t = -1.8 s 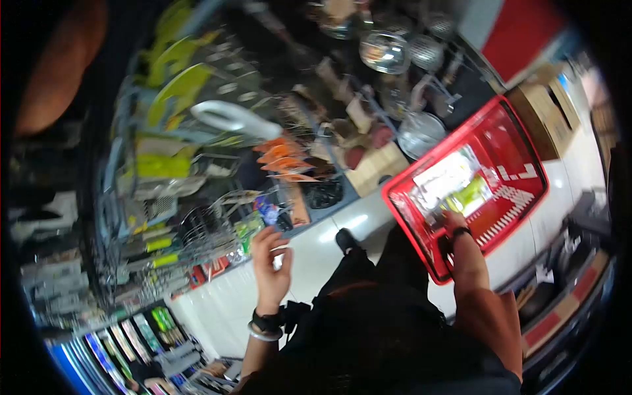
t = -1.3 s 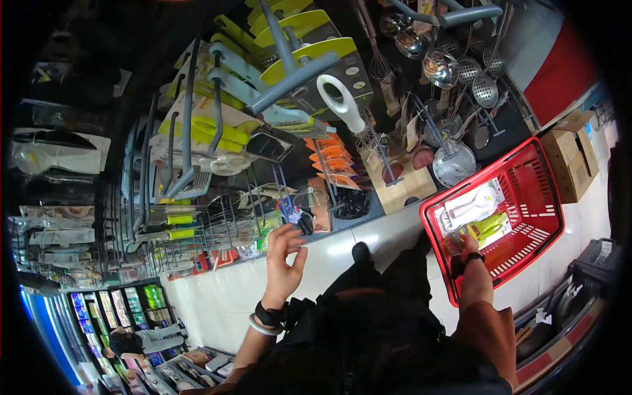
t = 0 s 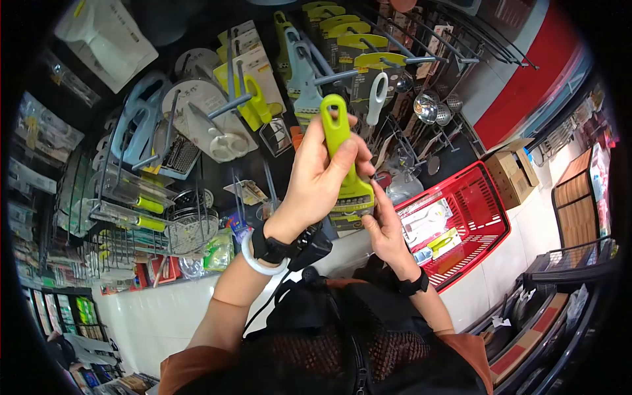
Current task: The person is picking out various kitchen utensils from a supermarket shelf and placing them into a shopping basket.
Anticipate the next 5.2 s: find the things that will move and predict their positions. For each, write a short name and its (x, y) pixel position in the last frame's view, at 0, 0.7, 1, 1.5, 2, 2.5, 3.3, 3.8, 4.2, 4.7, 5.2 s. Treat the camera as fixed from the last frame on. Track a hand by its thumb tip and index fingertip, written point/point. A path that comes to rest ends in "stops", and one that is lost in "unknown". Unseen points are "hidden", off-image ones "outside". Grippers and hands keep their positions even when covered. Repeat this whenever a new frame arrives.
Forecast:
lime green wide-head peeler with label sleeve: (344, 168) (334, 150) (335, 149) (344, 145) (349, 188) (355, 226) (291, 208) (297, 203) (279, 196) (316, 178) (344, 154)
left hand: (353, 141)/(351, 121) (330, 97)/(340, 91) (323, 85)/(337, 87) (329, 108)/(343, 83) (336, 160)/(359, 154) (354, 231)/(354, 186) (323, 202)/(286, 183) (302, 204)/(277, 168) (237, 162)/(264, 155) (275, 143)/(296, 134) (338, 112)/(346, 99)
right hand: (361, 217)/(368, 184) (354, 196)/(360, 162) (356, 191)/(362, 158) (373, 192)/(376, 160) (374, 221)/(377, 194) (370, 236)/(369, 215) (324, 203)/(326, 187) (331, 200)/(322, 176) (302, 229)/(303, 190) (345, 220)/(351, 210) (349, 195)/(350, 184)

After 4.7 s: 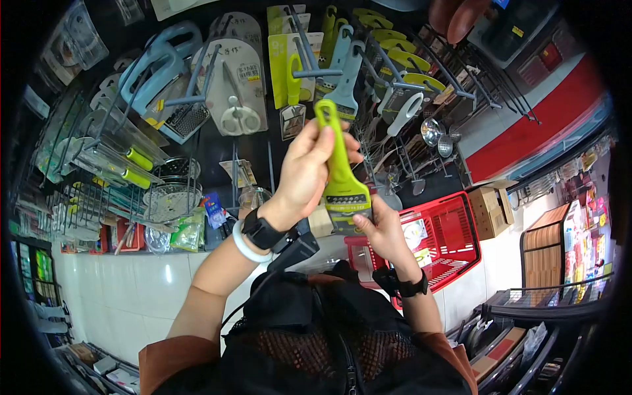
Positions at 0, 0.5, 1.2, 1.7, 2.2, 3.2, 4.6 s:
lime green wide-head peeler with label sleeve: (341, 170) (372, 154) (359, 120) (355, 110) stops
green-handled peeler on white and green card: (422, 258) (422, 258) (422, 258) (415, 261) (408, 259) (353, 183) (306, 108)
left hand: (324, 125)/(342, 123) (390, 115)/(394, 106) (354, 86)/(355, 81) (328, 124)/(311, 107) (314, 173)/(298, 152) (349, 168)/(337, 142) (296, 85)/(287, 70)
right hand: (353, 216)/(360, 208) (361, 193)/(363, 184) (391, 219)/(401, 207) (400, 266)/(399, 268) (389, 269)/(390, 266) (360, 223)/(360, 213) (340, 185)/(356, 159)

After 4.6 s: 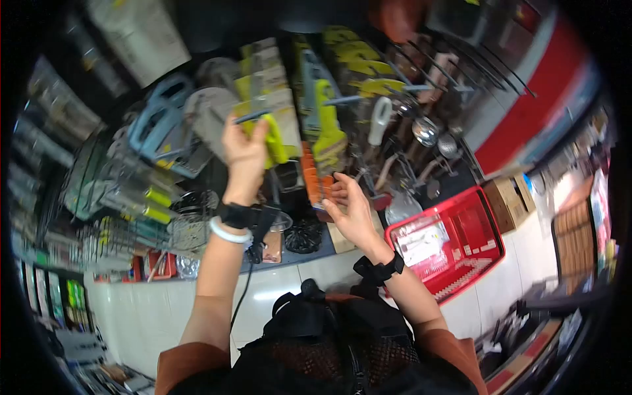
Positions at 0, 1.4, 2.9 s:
green-handled peeler on white and green card: (273, 138) (301, 140) hidden
white rice paddle on card: (422, 244) (426, 243) (100, 56)
left hand: (263, 119)/(253, 108) (338, 210)/(335, 198) (99, 147)/(66, 90)
right hand: (326, 201)/(338, 174) (424, 249)/(422, 248) (143, 177)/(119, 86)

